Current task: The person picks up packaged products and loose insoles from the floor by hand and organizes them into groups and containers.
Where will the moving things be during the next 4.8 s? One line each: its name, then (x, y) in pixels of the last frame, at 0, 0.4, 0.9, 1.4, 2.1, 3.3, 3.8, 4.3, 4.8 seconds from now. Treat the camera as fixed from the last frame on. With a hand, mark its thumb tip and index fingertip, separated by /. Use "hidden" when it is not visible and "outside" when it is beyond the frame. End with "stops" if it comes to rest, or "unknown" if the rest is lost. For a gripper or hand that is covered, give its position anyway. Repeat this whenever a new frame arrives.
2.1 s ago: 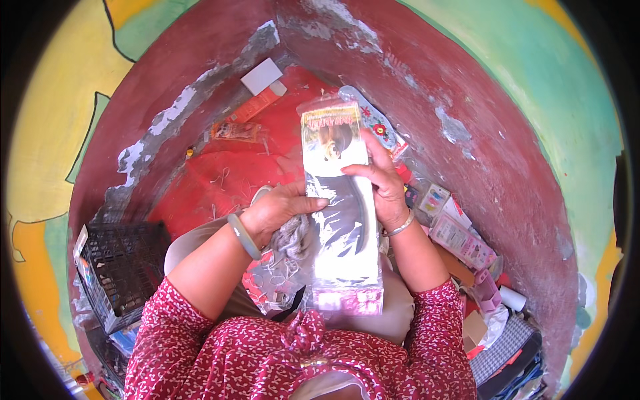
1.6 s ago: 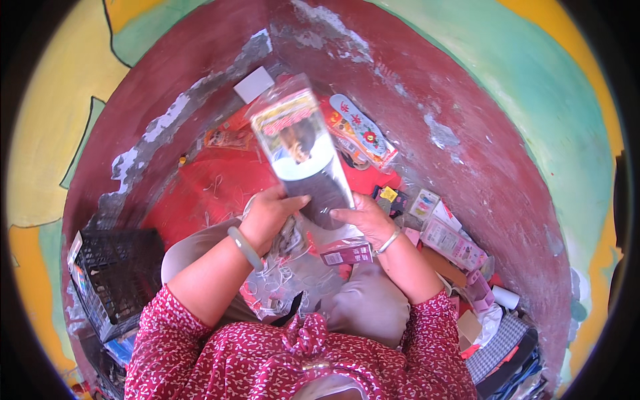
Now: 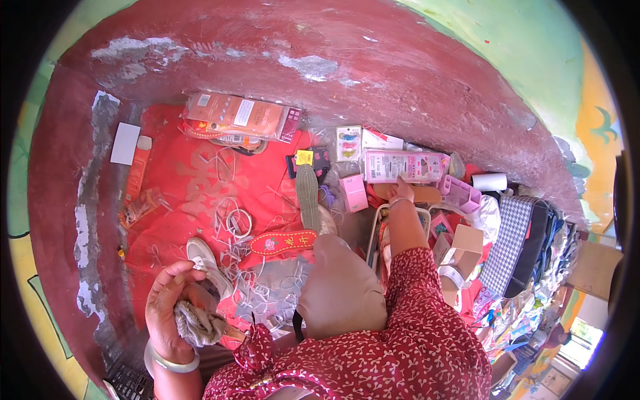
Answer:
crumpled grey rag: (199, 324) (208, 323) (220, 314) (197, 296) (188, 289) (180, 292) (178, 292) (163, 299) (163, 302)
pink package of giraffe insoles: (405, 166) (402, 162) (274, 178) (175, 224) (179, 229) (182, 232) (179, 228) (189, 211) (199, 210)
left hand: (174, 280)/(183, 269) (184, 274)/(193, 263) (207, 272)/(214, 255) (159, 252)/(180, 251) (154, 255)/(171, 251) (142, 256)/(157, 253) (148, 256)/(158, 255) (126, 264)/(126, 255) (131, 264)/(133, 259)
right hand: (392, 173)/(395, 173) (401, 165)/(401, 167) (319, 181)/(309, 172) (242, 226)/(226, 215) (264, 187)/(254, 176) (276, 177)/(266, 173) (279, 186)/(269, 170) (285, 179)/(276, 164) (298, 175)/(288, 157)

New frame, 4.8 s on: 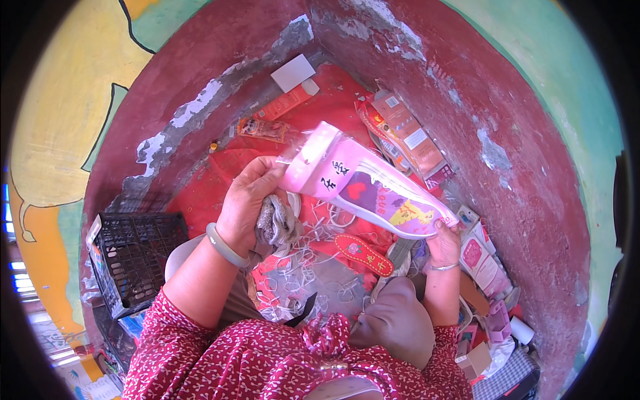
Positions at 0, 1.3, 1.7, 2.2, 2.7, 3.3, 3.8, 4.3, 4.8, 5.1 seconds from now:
crumpled grey rag: (277, 222) (300, 265) (296, 270) (301, 268) (303, 254) (284, 235) (285, 251) (285, 259) (292, 263) (304, 259)
pink package of giraffe insoles: (366, 184) (301, 207) (326, 218) (344, 216) (332, 209) (347, 198) (404, 123) (411, 125) (416, 132) (416, 132)
left hand: (279, 170)/(283, 168) (328, 233)/(326, 227) (318, 229)/(310, 233) (333, 234)/(327, 221) (310, 198)/(318, 200) (284, 183)/(294, 184) (296, 199)/(310, 192) (300, 204)/(309, 198) (307, 211)/(315, 206) (319, 208)/(326, 204)
right hand: (438, 221)/(438, 201) (333, 218)/(340, 209) (362, 231)/(363, 232) (406, 221)/(395, 187) (394, 196)/(379, 194) (411, 222)/(405, 214) (440, 144)/(439, 141) (406, 163)/(411, 145) (476, 262)/(476, 264) (477, 267)/(475, 268)

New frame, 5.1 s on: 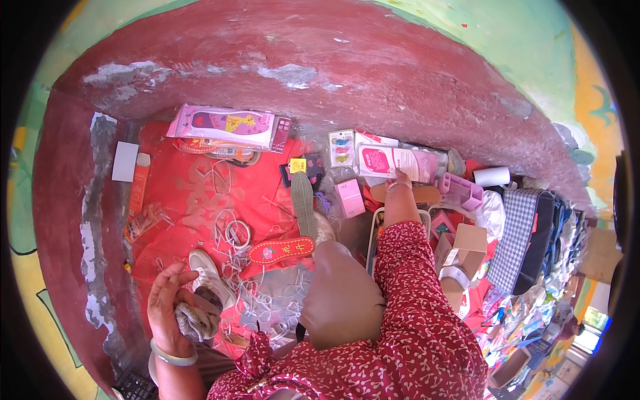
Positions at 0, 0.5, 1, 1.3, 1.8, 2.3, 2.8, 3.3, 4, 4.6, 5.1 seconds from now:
crumpled grey rag: (198, 319) (205, 313) (206, 327) (210, 315) (201, 315) (193, 333) (183, 335) (200, 336) (214, 318) (224, 327) (211, 314)
red and white package of colorful insoles: (398, 162) (290, 196) (138, 309) (130, 287) (167, 252) (201, 122) (217, 123) stops
woven straw insole with stained white backing: (418, 194) (418, 194) (418, 194) (418, 194) (418, 194) (418, 194) (418, 194) (418, 194) (398, 191) (303, 194) (199, 263)
left hand: (171, 277)/(177, 267) (185, 277)/(195, 266) (210, 286)/(218, 270) (204, 276)/(207, 265) (178, 270)/(185, 260) (179, 288)/(186, 275) (169, 293)/(176, 282) (179, 292)/(186, 282) (197, 272)/(203, 263) (210, 279)/(216, 269) (188, 266)/(193, 266)
right hand: (396, 164)/(395, 167) (338, 175)/(332, 169) (226, 227)/(226, 225) (212, 249)/(203, 222) (228, 240)/(216, 229) (237, 118)/(226, 108) (231, 136)/(228, 116) (374, 182)/(378, 170) (421, 193)/(417, 185) (336, 202)/(325, 201) (361, 176)/(366, 172)

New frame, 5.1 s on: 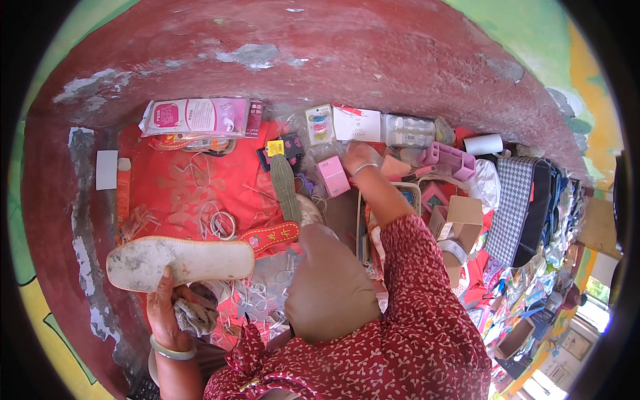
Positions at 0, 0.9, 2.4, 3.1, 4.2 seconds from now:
crumpled grey rag: (195, 314) (193, 321) (177, 317) (178, 319) (181, 307)
woven straw insole with stained white backing: (180, 263) (178, 269) (87, 354) (135, 291) (171, 258)
woven straw insole with tan edging: (361, 157) (360, 164) (113, 297) (144, 267) (164, 254)
left hand: (167, 268)/(173, 267) (167, 276)/(172, 273) (149, 280)/(149, 266) (150, 282)/(158, 268) (151, 263)/(160, 269)
right hand: (347, 153)/(352, 148) (371, 163)/(373, 151) (147, 279)/(127, 257) (192, 240)/(180, 225) (360, 123)/(359, 125)

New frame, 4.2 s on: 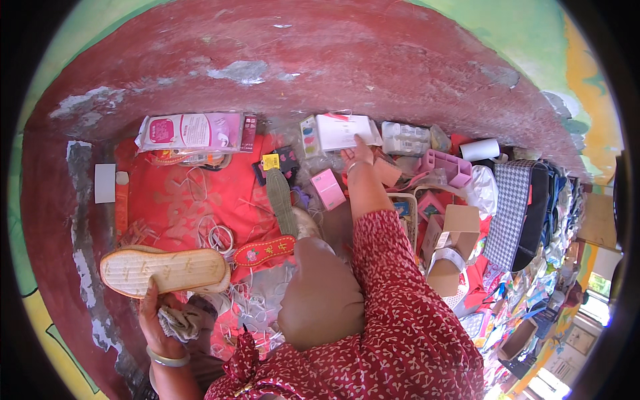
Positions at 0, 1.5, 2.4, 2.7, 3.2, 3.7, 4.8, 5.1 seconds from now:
crumpled grey rag: (181, 322) (187, 324) (188, 327) (192, 319) (191, 309) (190, 313) (186, 318) (185, 310)
woven straw insole with stained white backing: (170, 275) (173, 271) (174, 271) (178, 266) (182, 257) (178, 261) (175, 266) (176, 261)
woven straw insole with tan edging: (163, 271) (169, 273) (171, 277) (173, 268) (177, 258) (174, 262) (169, 268) (172, 261)
flat white box with red mark: (346, 132) (299, 185) stops
pink sponge in clear packet: hidden (341, 140) (324, 144) stops
small pink box: (328, 189) (328, 189) (353, 165) (351, 136) stops
clear plastic pack with blue label: (405, 138) (405, 138) (405, 138) (406, 141) (403, 140) (402, 146) (302, 140) (302, 140)
left hand: (151, 280)/(159, 285) (156, 285)/(164, 283) (159, 286)/(163, 282) (161, 275)/(167, 274) (165, 265)/(172, 268) (164, 270)/(170, 271) (159, 277)/(166, 277) (162, 268)/(168, 268)
right hand: (354, 134)/(353, 136) (347, 147)/(348, 147) (360, 169)/(356, 168) (393, 140)/(387, 144) (399, 142)/(388, 147) (406, 161)/(393, 154) (366, 158)/(373, 152) (393, 172)/(409, 167)

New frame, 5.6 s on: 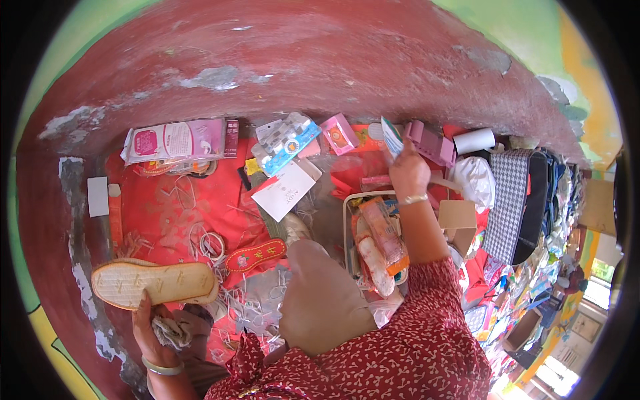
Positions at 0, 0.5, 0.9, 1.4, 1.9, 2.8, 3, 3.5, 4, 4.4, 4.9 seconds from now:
crumpled grey rag: (172, 331) (172, 344) (169, 349) (169, 355) (171, 355) (162, 362) (165, 365) (175, 347) (176, 346) (177, 342) (179, 334)
woven straw insole with stained white backing: (157, 282) (149, 297) (146, 301) (143, 307) (141, 307) (140, 313) (144, 312) (156, 296) (158, 295) (156, 296) (151, 295)
woven straw insole with tan edging: (153, 284) (147, 299) (144, 302) (141, 307) (141, 309) (139, 316) (143, 315) (153, 298) (155, 297) (154, 298) (146, 292)
woven straw insole with white backing: hidden hidden hidden (274, 192) (274, 192) (274, 192) (274, 192) (274, 192) (274, 192) (289, 182) (112, 304)
clear plastic pack with blue label: (286, 143) (286, 143) (286, 143) (286, 143) (286, 143) (286, 143) (286, 143) (280, 146) (368, 131) (367, 164) (367, 164)
green insole package with cartoon dog: (392, 139) (308, 178) (298, 184) (284, 169) (259, 154) (168, 138) stops
left hand: (143, 293)/(150, 293) (137, 311)/(144, 308) (137, 315)/(142, 311) (136, 319)/(141, 313) (141, 321)/(146, 315) (131, 325)/(138, 317) (135, 326)/(140, 317) (146, 308)/(149, 302) (148, 309)/(151, 303) (149, 308)/(153, 300) (152, 298)/(156, 283)
right hand: (400, 156)/(405, 142) (371, 169)/(365, 162) (325, 192)/(313, 173) (314, 162)/(307, 155) (287, 155)/(281, 149) (198, 153)/(185, 138) (303, 152)/(299, 136) (301, 144)/(292, 129) (345, 154)/(344, 132) (324, 177)/(321, 164) (187, 255)/(175, 252)

